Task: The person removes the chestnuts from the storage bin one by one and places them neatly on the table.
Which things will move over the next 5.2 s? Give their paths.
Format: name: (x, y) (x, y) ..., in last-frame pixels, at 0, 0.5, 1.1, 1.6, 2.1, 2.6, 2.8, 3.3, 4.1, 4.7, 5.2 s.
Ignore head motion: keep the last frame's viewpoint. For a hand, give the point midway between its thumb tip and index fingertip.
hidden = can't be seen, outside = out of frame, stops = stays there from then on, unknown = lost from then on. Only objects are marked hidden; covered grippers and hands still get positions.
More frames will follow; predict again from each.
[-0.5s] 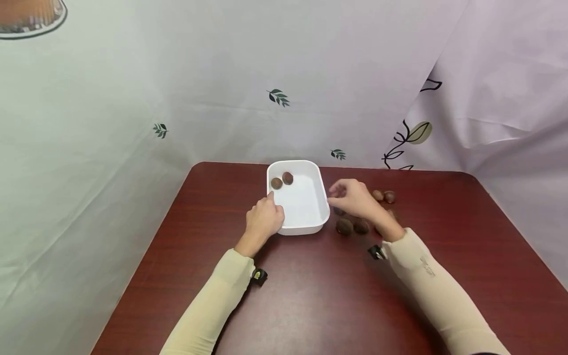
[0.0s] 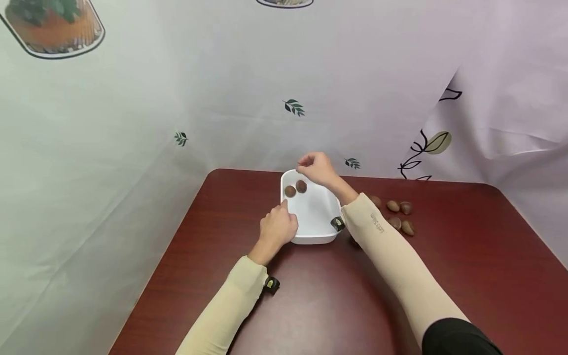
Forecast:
brown chestnut: (301, 186) (301, 186) (300, 184) (300, 186) (301, 183) (302, 170) (308, 171) (355, 189) (411, 230) (416, 240) (416, 242)
right hand: (295, 167) (292, 170) (294, 184) (295, 189) (294, 183) (297, 170) (306, 170) (345, 190) (413, 233) (420, 243) (418, 244)

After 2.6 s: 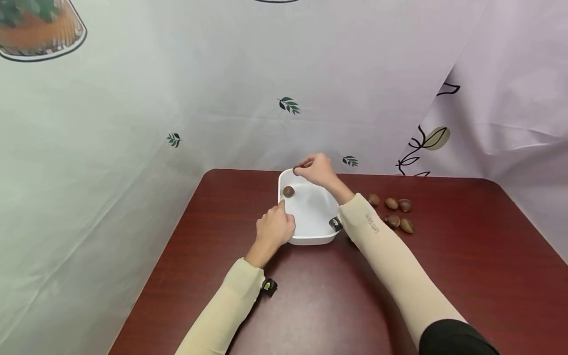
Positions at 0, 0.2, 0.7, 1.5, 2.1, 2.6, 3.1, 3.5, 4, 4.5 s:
brown chestnut: (297, 170) (304, 171) (351, 189) (409, 229) (415, 239) stops
right hand: (293, 170) (302, 169) (342, 190) (412, 232) (418, 241) (416, 242) (418, 238) (372, 210) (318, 179) (294, 168)

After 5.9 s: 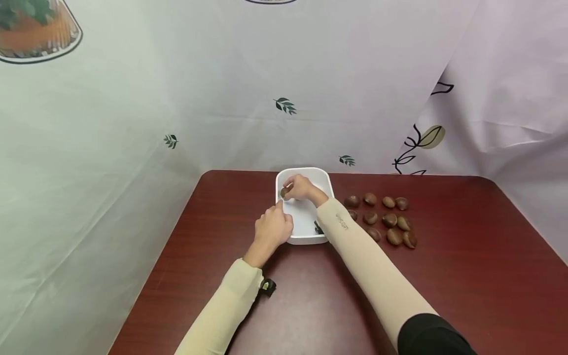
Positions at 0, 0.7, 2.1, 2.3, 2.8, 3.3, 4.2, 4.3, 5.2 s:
brown chestnut: (285, 192) (284, 195) (284, 192) (284, 192) (302, 182) (365, 198) (426, 232) (426, 234) (428, 239)
right hand: (280, 193) (280, 198) (283, 195) (283, 195) (301, 186) (363, 202) (427, 236) (428, 238) (428, 246)

